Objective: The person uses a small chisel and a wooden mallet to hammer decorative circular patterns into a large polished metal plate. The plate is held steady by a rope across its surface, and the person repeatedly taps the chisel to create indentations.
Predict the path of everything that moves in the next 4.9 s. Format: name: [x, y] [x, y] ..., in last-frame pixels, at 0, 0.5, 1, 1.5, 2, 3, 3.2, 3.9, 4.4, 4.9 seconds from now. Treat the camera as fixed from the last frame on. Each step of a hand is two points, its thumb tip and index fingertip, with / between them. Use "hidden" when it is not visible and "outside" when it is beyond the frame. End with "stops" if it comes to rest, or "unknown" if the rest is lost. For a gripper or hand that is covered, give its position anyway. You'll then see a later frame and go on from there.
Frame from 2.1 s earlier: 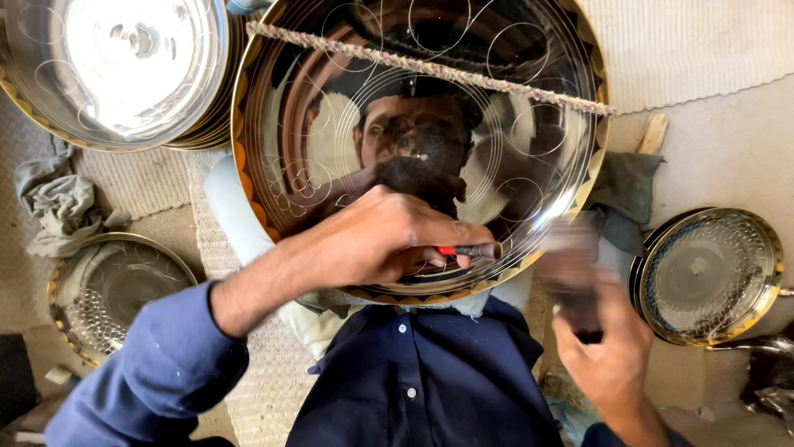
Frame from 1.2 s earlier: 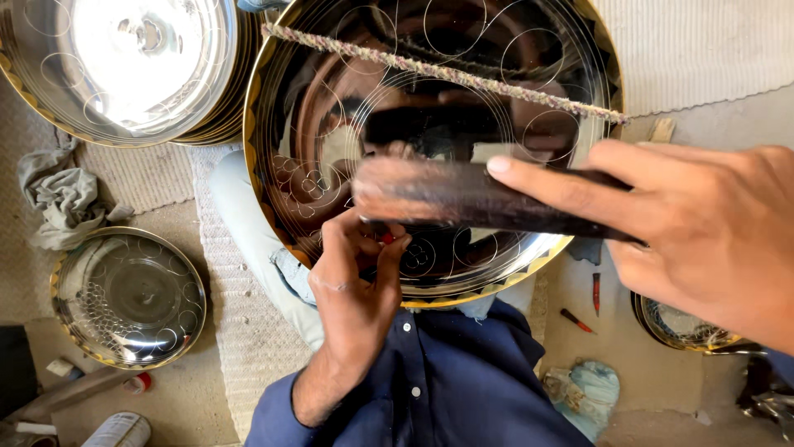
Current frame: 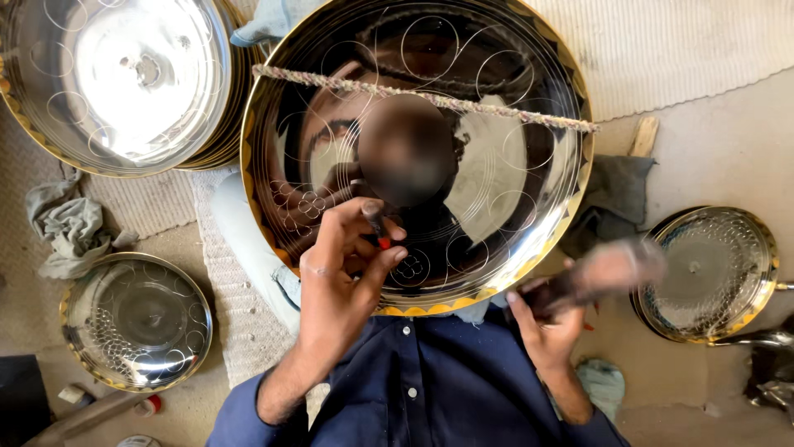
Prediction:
small metal chisel with red band: [378, 230] [392, 233] [396, 238] [446, 252] [459, 305] [417, 235] [405, 230] [364, 244] [411, 241] [455, 274]
dark wooden mallet: [589, 278] [683, 229] [504, 225] [571, 248] [523, 326] [544, 220] [518, 207] [493, 209] [516, 229] [555, 287]
left hand: [399, 250]/[376, 208] [402, 252]/[387, 213] [403, 253]/[392, 213] [422, 273]/[461, 232] [436, 316]/[499, 301] [409, 254]/[423, 213] [402, 255]/[402, 208] [385, 255]/[357, 238] [411, 269]/[409, 219] [429, 288]/[474, 259]
right hand: [517, 296]/[565, 269] [586, 284]/[663, 224] [567, 283]/[530, 207] [557, 311]/[598, 230] [514, 350]/[557, 323] [571, 281]/[578, 203] [570, 268]/[546, 183] [551, 238]/[468, 176] [581, 284]/[543, 197] [537, 344]/[584, 274]

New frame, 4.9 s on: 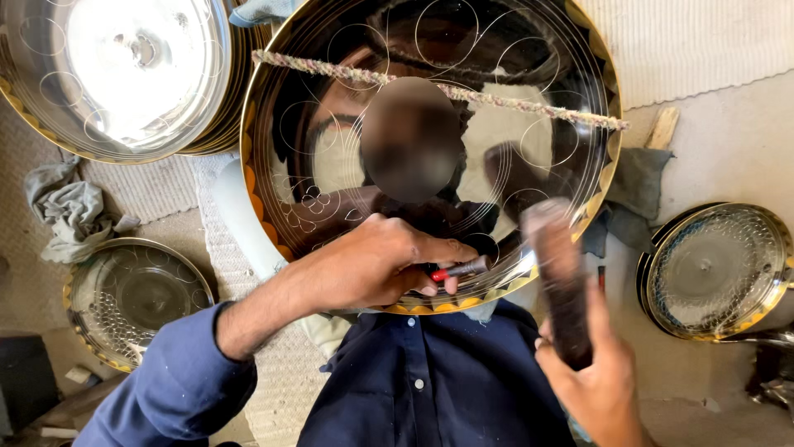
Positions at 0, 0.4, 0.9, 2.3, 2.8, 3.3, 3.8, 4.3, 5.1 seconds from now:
small metal chisel with red band: [458, 269] [457, 295] [434, 241] [389, 227] [432, 249] [442, 253] [421, 244] [404, 220] [422, 234]
dark wooden mallet: [561, 283] [562, 314] [652, 254] [575, 143] [528, 269] [626, 272] [517, 253] [542, 247] [544, 211]
left hand: [430, 283]/[477, 254] [428, 307]/[483, 287] [410, 267]/[449, 220] [394, 258]/[386, 213] [410, 272]/[443, 237] [413, 279]/[458, 241] [412, 272]/[431, 223] [407, 253]/[405, 211] [412, 261]/[429, 206]
right hand: [540, 341]/[592, 271] [521, 349]/[572, 302] [580, 311]/[656, 248] [585, 250]/[622, 125] [558, 326]/[561, 254] [565, 325]/[625, 263] [566, 317]/[556, 248] [551, 292]/[588, 227] [571, 273]/[579, 184]

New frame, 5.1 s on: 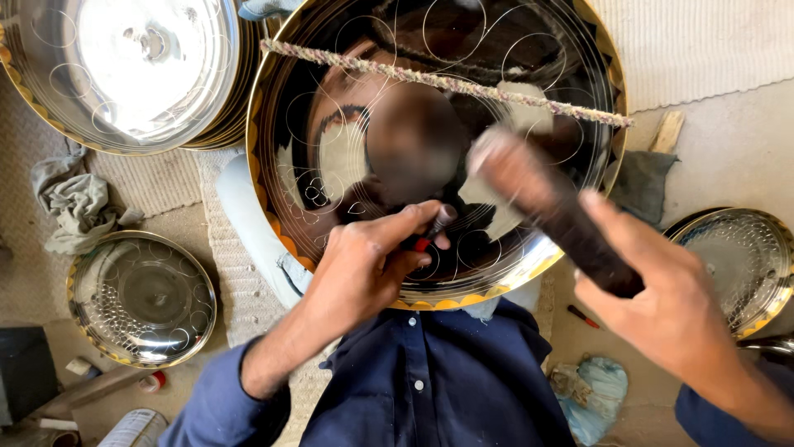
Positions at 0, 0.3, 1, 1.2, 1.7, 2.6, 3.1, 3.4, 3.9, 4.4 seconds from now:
small metal chisel with red band: [432, 231] [396, 232] [385, 230] [386, 232] [410, 228] [476, 271] [449, 236] [399, 230] [401, 229] [382, 236]
dark wooden mallet: [556, 211] [497, 205] [508, 151] [609, 103] [535, 162] [552, 299] [579, 307] [621, 284] [701, 171] [507, 190]
left hand: [421, 258]/[440, 203] [404, 251]/[391, 201] [407, 249]/[375, 216] [407, 249]/[376, 222] [418, 256]/[404, 211] [440, 284]/[499, 254] [441, 252]/[469, 231] [413, 253]/[397, 208] [411, 257]/[395, 203] [400, 252]/[371, 214]
right hand: [580, 274]/[593, 185] [579, 253]/[522, 178] [593, 217]/[545, 132] [580, 219]/[597, 103] [584, 250]/[560, 127] [548, 343]/[590, 295] [540, 327]/[617, 299] [534, 293]/[592, 260] [599, 260]/[672, 175] [557, 240]/[486, 156]

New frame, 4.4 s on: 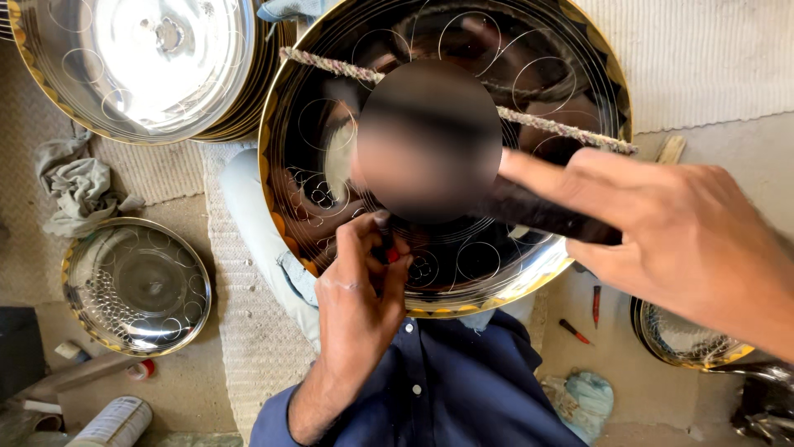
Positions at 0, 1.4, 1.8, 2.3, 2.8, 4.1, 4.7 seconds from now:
small metal chisel with red band: [387, 240] [422, 241] [467, 262] [431, 229] [400, 241] [379, 252] [417, 242]
dark wooden mallet: [515, 201] [523, 223] [554, 271] [584, 272] [562, 162] [473, 117] [544, 182]
left hand: [404, 257]/[377, 217] [434, 263]/[419, 227] [453, 288]/[486, 238] [436, 260]/[435, 207] [410, 263]/[390, 214] [411, 261]/[367, 246] [431, 261]/[411, 216]
right hand: [561, 254]/[497, 166] [590, 281]/[538, 188] [587, 330]/[602, 249] [568, 326]/[614, 270] [578, 259]/[571, 158] [579, 197]/[519, 90] [605, 256]/[535, 160]

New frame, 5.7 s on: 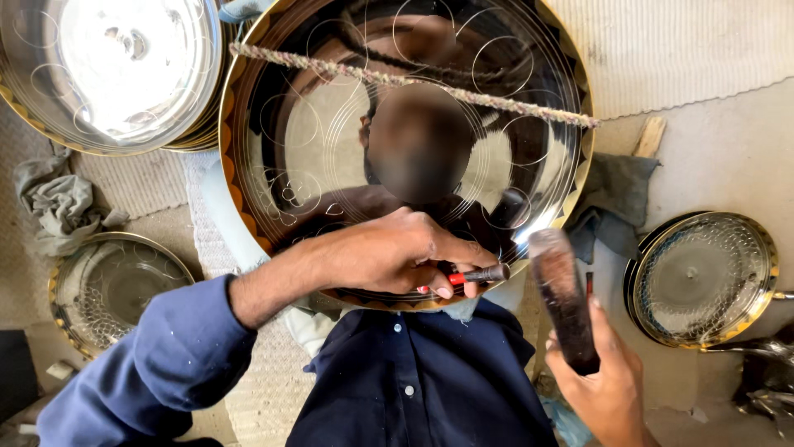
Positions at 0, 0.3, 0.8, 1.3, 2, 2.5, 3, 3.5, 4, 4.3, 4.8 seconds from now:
small metal chisel with red band: [478, 274] [476, 287] [473, 295] hidden hidden [421, 222] [402, 223] [430, 225] [481, 266] [481, 291] [486, 276]
dark wooden mallet: [564, 302] [688, 358] [564, 323] [667, 336] [610, 299] [656, 238] [690, 168] [542, 198] [588, 275] [557, 301] [567, 300]
left hand: [438, 282]/[499, 261] [439, 288]/[507, 278] [439, 303]/[501, 286] [399, 363]/[437, 343] [390, 380]/[402, 372] [429, 250]/[420, 197] [421, 247]/[396, 201] [429, 255]/[431, 199] [447, 282]/[505, 243] [451, 304]/[512, 281] [444, 290]/[511, 274]
right hand: [553, 346]/[594, 299] [591, 349]/[726, 345] [553, 342]/[602, 323] [552, 332]/[617, 291] [511, 302]/[532, 275] [567, 306]/[603, 277] [610, 268]/[660, 216] [602, 259]/[587, 166] [583, 326]/[621, 270] [564, 329]/[618, 300] [559, 332]/[606, 303]

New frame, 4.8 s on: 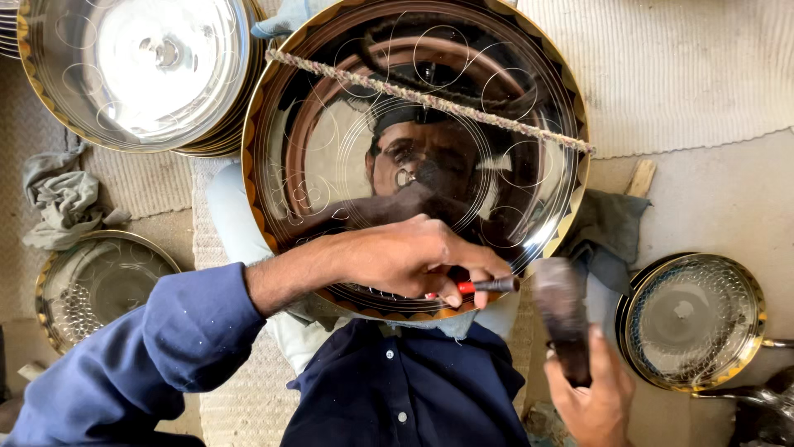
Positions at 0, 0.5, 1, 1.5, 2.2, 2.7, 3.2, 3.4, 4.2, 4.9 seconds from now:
small metal chisel with red band: [488, 286] [486, 293] [423, 225] [419, 236] [401, 234] [451, 235] [477, 248] [485, 266] [489, 283] [445, 245]
dark wooden mallet: [563, 319] [624, 326] [569, 275] [534, 196] [520, 133] [549, 234] [619, 255] [627, 281] [599, 310] [557, 253]
left hand: [445, 297]/[512, 284] [448, 296]/[511, 280] [429, 252]/[436, 207] [427, 253]/[418, 208] [425, 247]/[398, 218] [444, 257]/[456, 214] [458, 270]/[493, 227] [459, 281]/[506, 248] [452, 284]/[519, 272] [443, 273]/[458, 232]
right hand: [554, 353]/[601, 324] [572, 347]/[623, 323] [577, 321]/[608, 272] [599, 257]/[593, 176] [584, 232]/[563, 137] [626, 287]/[585, 208] [598, 323]/[624, 252] [587, 334]/[624, 277] [579, 335]/[640, 303] [577, 306]/[603, 246]

